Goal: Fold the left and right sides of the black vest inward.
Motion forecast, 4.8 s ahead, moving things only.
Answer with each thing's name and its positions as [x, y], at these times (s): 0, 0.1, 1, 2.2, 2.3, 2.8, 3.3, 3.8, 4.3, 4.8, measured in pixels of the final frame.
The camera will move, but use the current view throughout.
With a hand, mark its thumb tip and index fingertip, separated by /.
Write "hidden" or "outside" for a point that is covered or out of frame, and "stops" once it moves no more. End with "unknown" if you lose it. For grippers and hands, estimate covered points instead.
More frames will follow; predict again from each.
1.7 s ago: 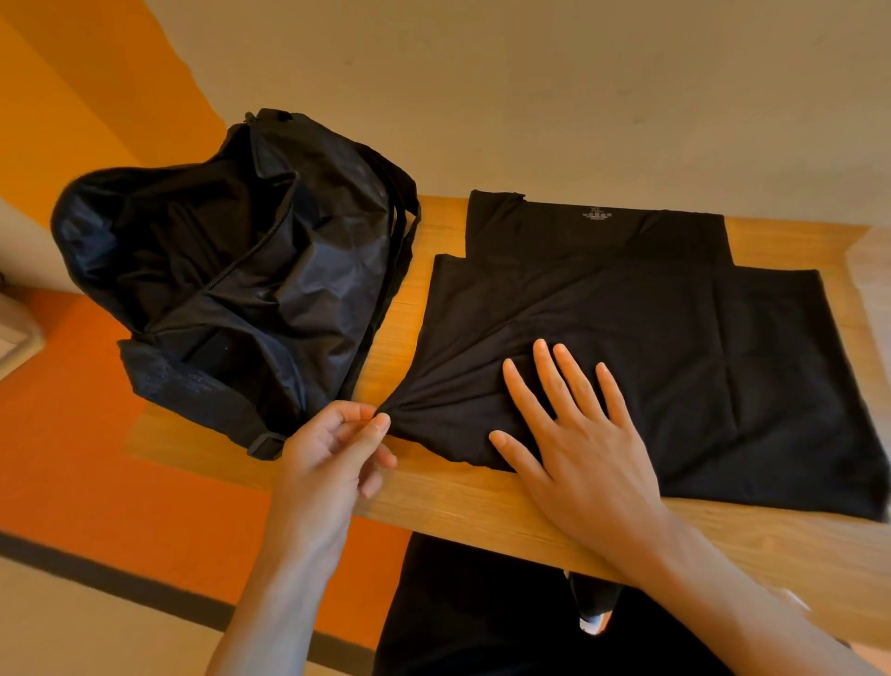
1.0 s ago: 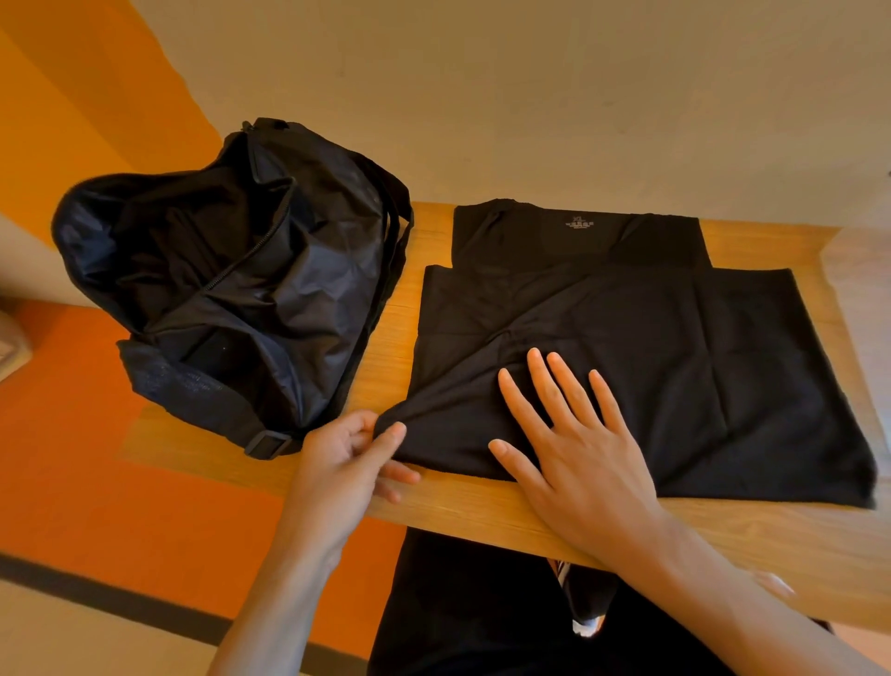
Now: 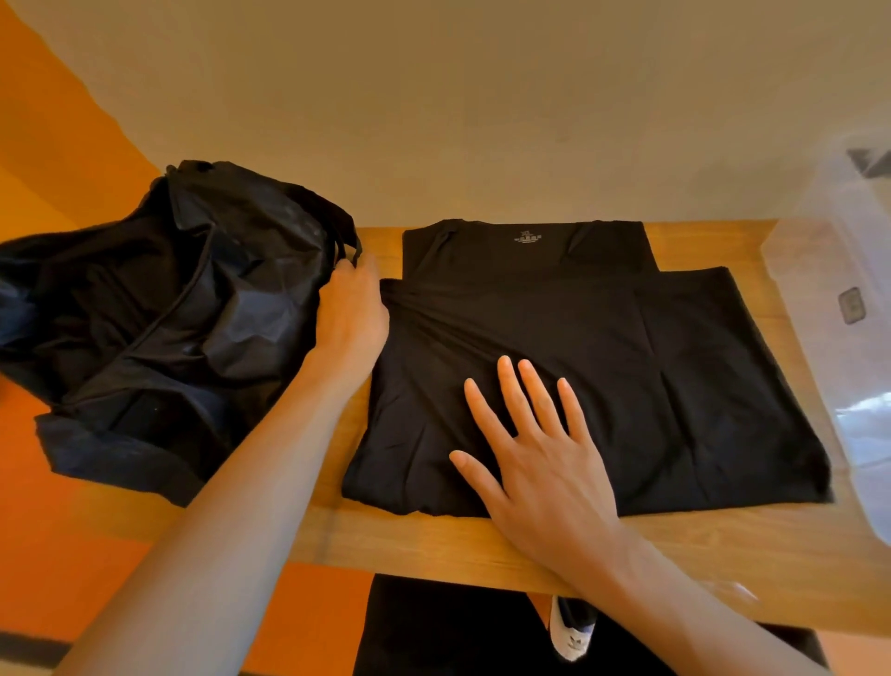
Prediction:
black vest: [564, 369] [560, 371] [543, 373] [533, 384] [545, 386] [537, 383] stops
left hand: [358, 288]/[364, 273] [370, 286]/[375, 275] [371, 490]/[350, 478] [458, 428]/[407, 342] [479, 374]/[447, 307] [589, 288]/[581, 269] [708, 290]/[702, 291] [662, 344]/[655, 294] [444, 390]/[407, 325] [490, 387]/[463, 330]
right hand: [459, 448]/[476, 382] [458, 447]/[474, 384] [383, 277]/[408, 294] [633, 338]/[658, 282] [635, 388]/[662, 327] [735, 510]/[758, 442] [730, 544]/[761, 479] [675, 482]/[696, 411] [671, 392]/[690, 331] [727, 388]/[708, 414]

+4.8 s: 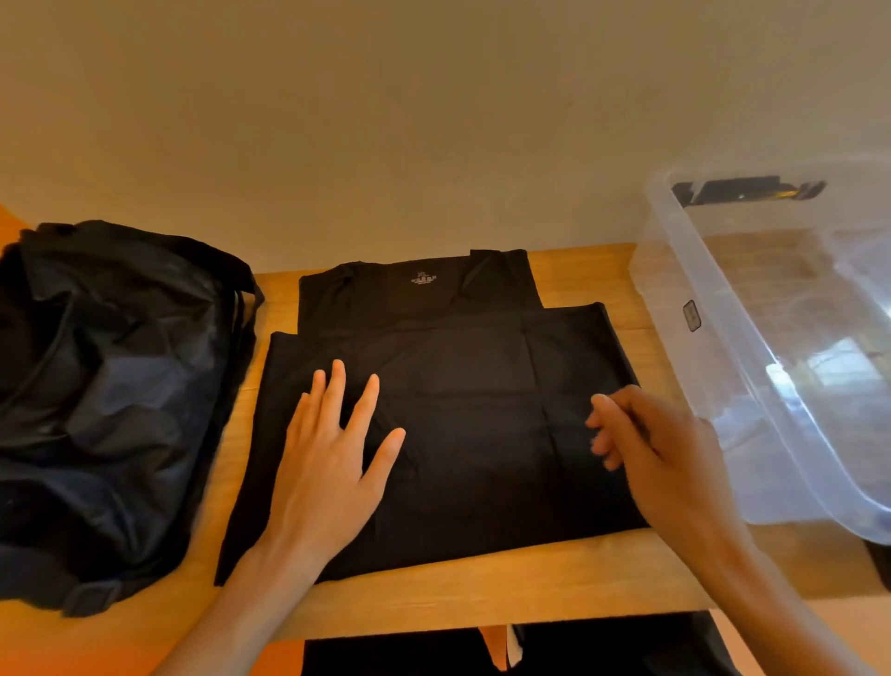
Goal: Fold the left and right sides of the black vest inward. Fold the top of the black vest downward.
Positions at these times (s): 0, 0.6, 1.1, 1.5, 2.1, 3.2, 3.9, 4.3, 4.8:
black vest: [440, 415] [440, 415] [447, 423] [444, 414] [440, 412] [435, 405] [439, 435] stops
left hand: [394, 427]/[369, 370] [377, 293]/[355, 262] [346, 265]/[344, 271] [337, 249]/[337, 251] [332, 243]/[331, 248] [333, 232]/[336, 236] [331, 377]/[334, 376] [336, 415]/[346, 403] [334, 364]/[307, 317]
right hand: [598, 404]/[587, 429] [522, 192]/[521, 185] [496, 247]/[514, 255] [507, 228]/[518, 235] [519, 226]/[516, 222] [492, 210]/[493, 216] [531, 340]/[525, 333] [535, 380]/[529, 371] [446, 345]/[455, 293]

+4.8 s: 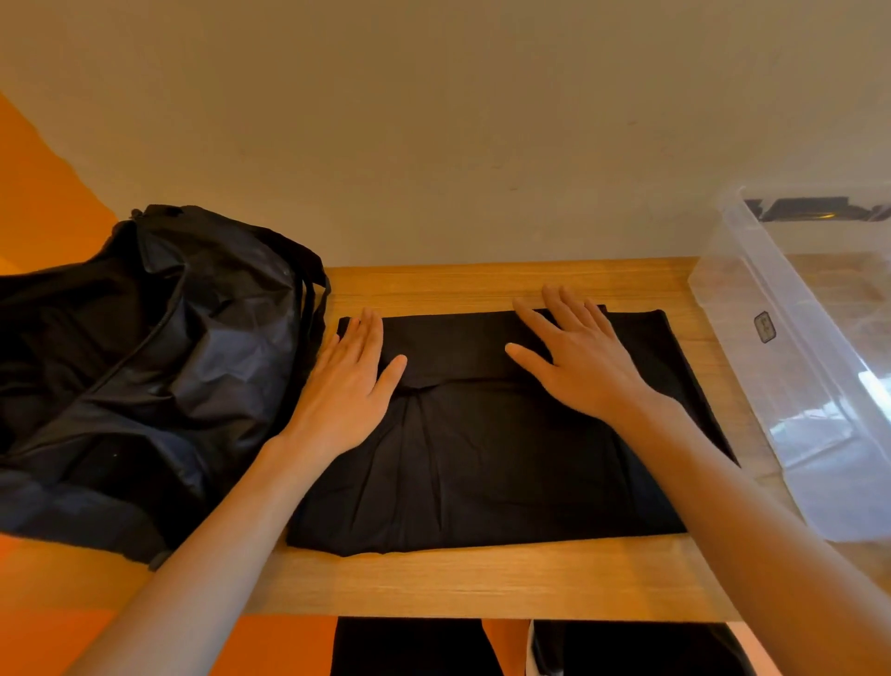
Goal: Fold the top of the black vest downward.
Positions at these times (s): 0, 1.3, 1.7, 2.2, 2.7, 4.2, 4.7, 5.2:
black vest: [508, 429] [507, 416] [507, 416] [507, 416] [525, 415] [521, 418] [523, 432] [532, 471]
left hand: [401, 355]/[373, 309] [411, 443]/[366, 371] [391, 458]/[334, 386] [538, 378]/[548, 328] [580, 387]/[599, 330] [450, 441]/[409, 374] [401, 553]/[398, 459] [348, 633]/[349, 515]
right hand: [511, 342]/[518, 294] [429, 389]/[449, 324] [402, 393]/[406, 335] [642, 399]/[638, 363] [629, 353]/[630, 366] [568, 383]/[582, 330] [641, 537]/[624, 451] [714, 588]/[698, 492]

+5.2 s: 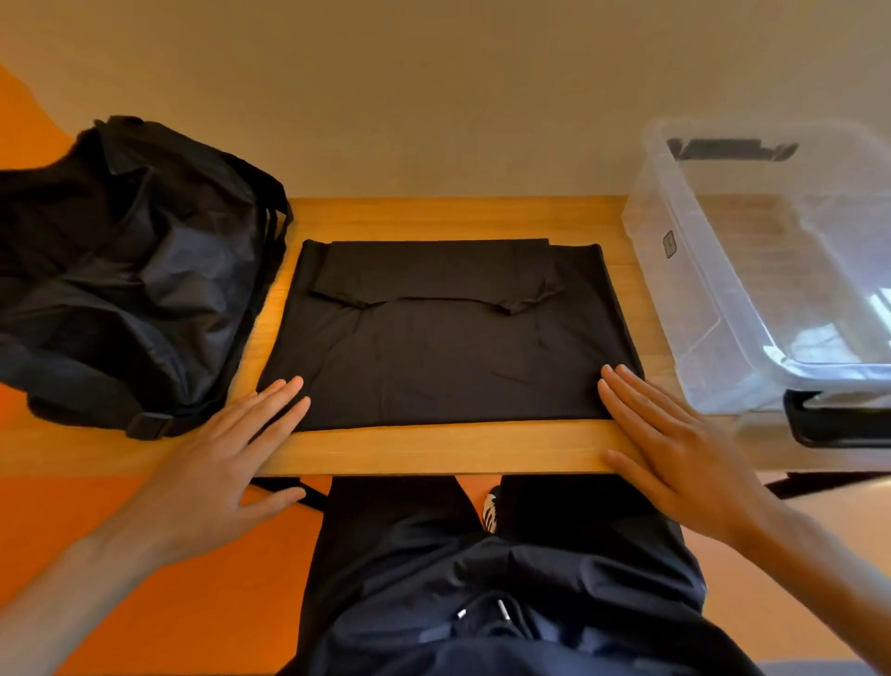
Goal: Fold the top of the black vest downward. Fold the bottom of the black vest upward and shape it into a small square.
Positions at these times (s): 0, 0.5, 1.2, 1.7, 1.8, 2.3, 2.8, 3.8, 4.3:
black vest: [452, 334] [454, 364] [457, 371] [454, 341] [452, 337] [456, 321] [453, 312] stops
left hand: [305, 485]/[307, 398] [253, 479]/[271, 440] [257, 437]/[258, 420] [282, 315]/[276, 314] [291, 304]/[284, 307] [304, 266]/[294, 268] [316, 253]/[308, 255] [375, 301]/[356, 249] [438, 316]/[417, 258]
right hand: [606, 445]/[603, 378] [630, 469]/[626, 434] [667, 434]/[658, 418] [637, 339]/[636, 327] [634, 330]/[630, 314] [630, 289]/[623, 278] [612, 253]/[606, 258] [542, 284]/[563, 250] [466, 310]/[485, 261]

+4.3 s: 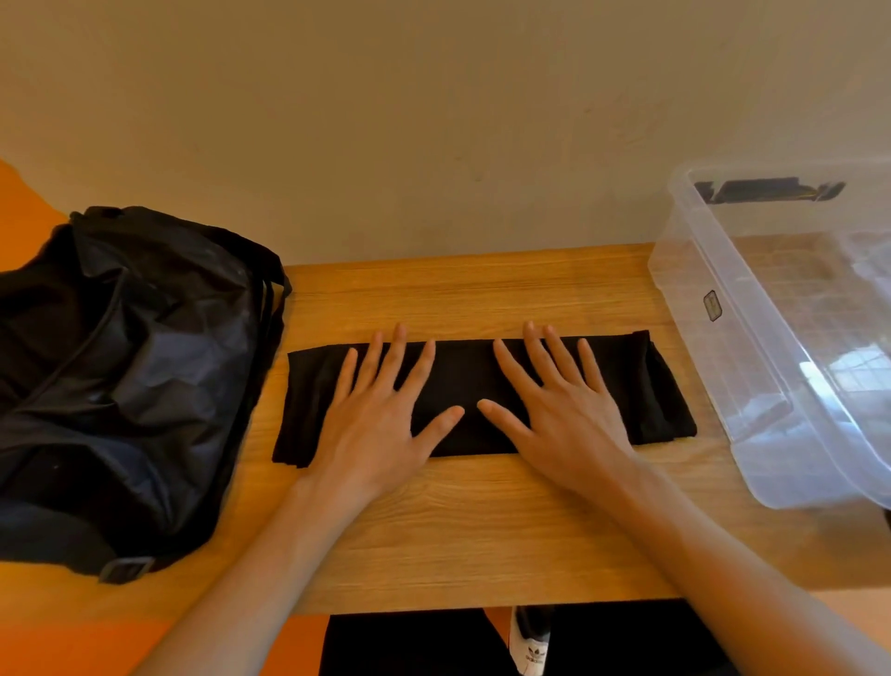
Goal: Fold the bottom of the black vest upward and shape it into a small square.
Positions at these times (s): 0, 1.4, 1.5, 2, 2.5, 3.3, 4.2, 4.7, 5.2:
left hand: [456, 407]/[428, 336] [389, 416]/[364, 342] [396, 413]/[366, 340] [614, 332]/[644, 312] [644, 348]/[655, 349] [665, 342]/[659, 341] [652, 339]/[671, 331] [660, 337]/[658, 341] [658, 385]/[638, 326]
right hand: [486, 397]/[504, 334] [583, 374]/[611, 319] [589, 384]/[631, 321] [659, 428]/[710, 379] [626, 418]/[658, 417] [666, 413]/[669, 417] [665, 413]/[685, 409] [680, 414]/[681, 411] [681, 461]/[666, 408]

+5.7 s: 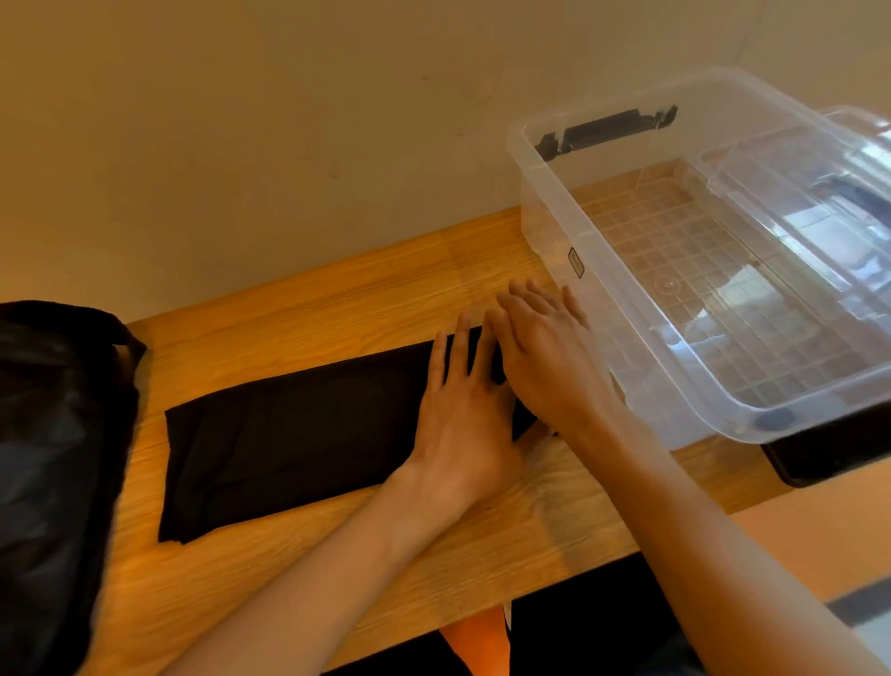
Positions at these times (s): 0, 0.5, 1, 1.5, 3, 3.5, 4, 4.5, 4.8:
black vest: [381, 421] [389, 415] [413, 409] [413, 409] [395, 430] [423, 443] [414, 425] [415, 418] [420, 420]
left hand: [556, 412]/[526, 335] [298, 468]/[247, 402] [247, 531]/[180, 468] [251, 438]/[208, 380] [324, 417]/[252, 360] [361, 359]/[351, 295] [386, 368]/[362, 302] [410, 316]/[401, 256] [415, 311]/[402, 246]
right hand: [502, 311]/[503, 284] [495, 344]/[524, 289] [224, 454]/[233, 377] [370, 381]/[382, 317] [446, 475]/[426, 389] [413, 495]/[446, 379] [430, 640]/[379, 517] [403, 620]/[333, 553] [425, 651]/[350, 599]

